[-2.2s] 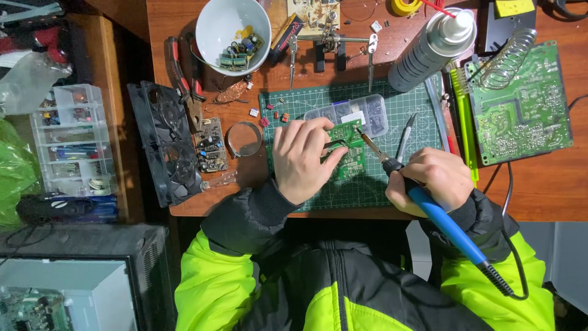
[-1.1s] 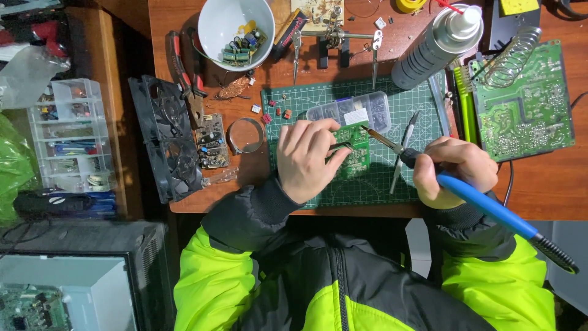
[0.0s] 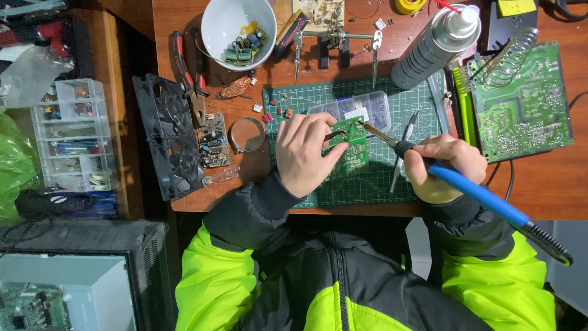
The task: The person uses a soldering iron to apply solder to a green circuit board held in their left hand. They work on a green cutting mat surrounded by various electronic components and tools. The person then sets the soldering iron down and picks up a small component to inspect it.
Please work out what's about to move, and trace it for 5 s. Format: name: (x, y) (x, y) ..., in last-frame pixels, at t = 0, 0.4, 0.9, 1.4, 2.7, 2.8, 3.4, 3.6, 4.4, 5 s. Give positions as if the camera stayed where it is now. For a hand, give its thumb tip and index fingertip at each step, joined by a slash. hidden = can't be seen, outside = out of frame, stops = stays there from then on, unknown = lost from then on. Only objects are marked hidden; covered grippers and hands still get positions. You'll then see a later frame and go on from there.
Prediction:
blue-handled soldering iron: (448, 178) (444, 179) (442, 182) (440, 186) stops
right hand: (411, 152)/(426, 153) (404, 153)/(423, 156) (404, 153)/(419, 160) (403, 157)/(416, 160) (398, 158)/(411, 160) (397, 157)/(409, 159) (399, 163)/(408, 161) (398, 164)/(405, 162) (397, 161)/(404, 160) (401, 166)/(405, 161)

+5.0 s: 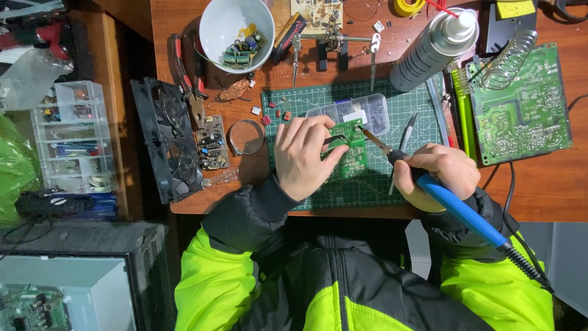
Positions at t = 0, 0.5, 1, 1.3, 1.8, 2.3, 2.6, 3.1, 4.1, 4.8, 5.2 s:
blue-handled soldering iron: (436, 191) (431, 189) (436, 193) (437, 193) (428, 194) stops

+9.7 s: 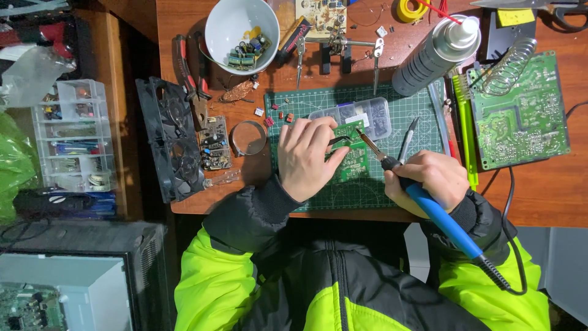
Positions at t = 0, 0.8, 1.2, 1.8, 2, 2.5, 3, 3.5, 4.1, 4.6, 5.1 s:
blue-handled soldering iron: (421, 201) (419, 199) (420, 199) (424, 200) (424, 200) (424, 200) (440, 197) (443, 196) (437, 200) stops
right hand: (390, 173)/(394, 171) (388, 172)/(392, 171) (387, 171)/(392, 172) (393, 170)/(398, 172) (391, 171)/(397, 173) (391, 172)/(398, 172) (401, 168)/(410, 172) (405, 162)/(418, 170) (401, 166)/(412, 171) (403, 171)/(411, 170) (405, 177)/(410, 171)

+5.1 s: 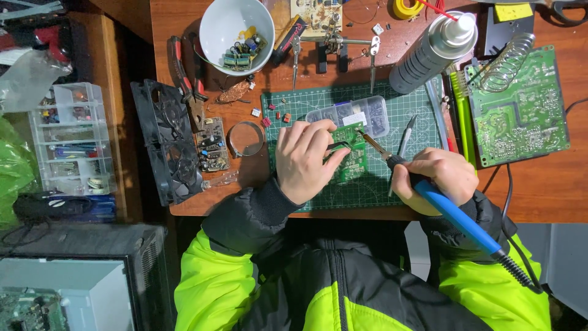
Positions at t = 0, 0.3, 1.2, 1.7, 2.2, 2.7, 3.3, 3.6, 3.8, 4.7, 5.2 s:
right hand: (403, 176)/(408, 170) (399, 177)/(404, 171) (398, 177)/(404, 171) (394, 180)/(397, 172) (394, 177)/(396, 173) (395, 177)/(396, 173) (398, 179)/(399, 175) (399, 180)/(400, 176) (399, 181)/(400, 177) (395, 177)/(396, 175) (390, 171)/(396, 163)

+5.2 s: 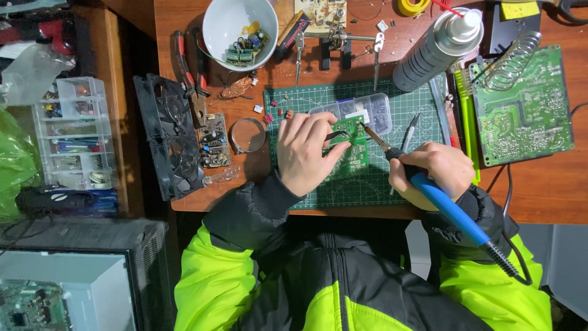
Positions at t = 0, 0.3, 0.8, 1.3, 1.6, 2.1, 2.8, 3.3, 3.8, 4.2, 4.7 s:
blue-handled soldering iron: (428, 190) (432, 191) (432, 192) (431, 191) (443, 192) (442, 192) (445, 193) (436, 196) (434, 197) (429, 198) (422, 199)
black curved tweezers: (334, 135) (333, 135) (333, 135) (334, 136) (336, 140) (338, 145) (339, 146) (338, 146) (339, 144) stops
right hand: (393, 169)/(399, 161) (397, 167)/(404, 160) (396, 167)/(401, 162) (397, 166)/(402, 160) (407, 167)/(413, 164) (406, 167)/(418, 165) (406, 162)/(420, 169) (402, 173)/(408, 172) (399, 175)/(401, 173) (393, 172)/(398, 171) (391, 170)/(396, 170)

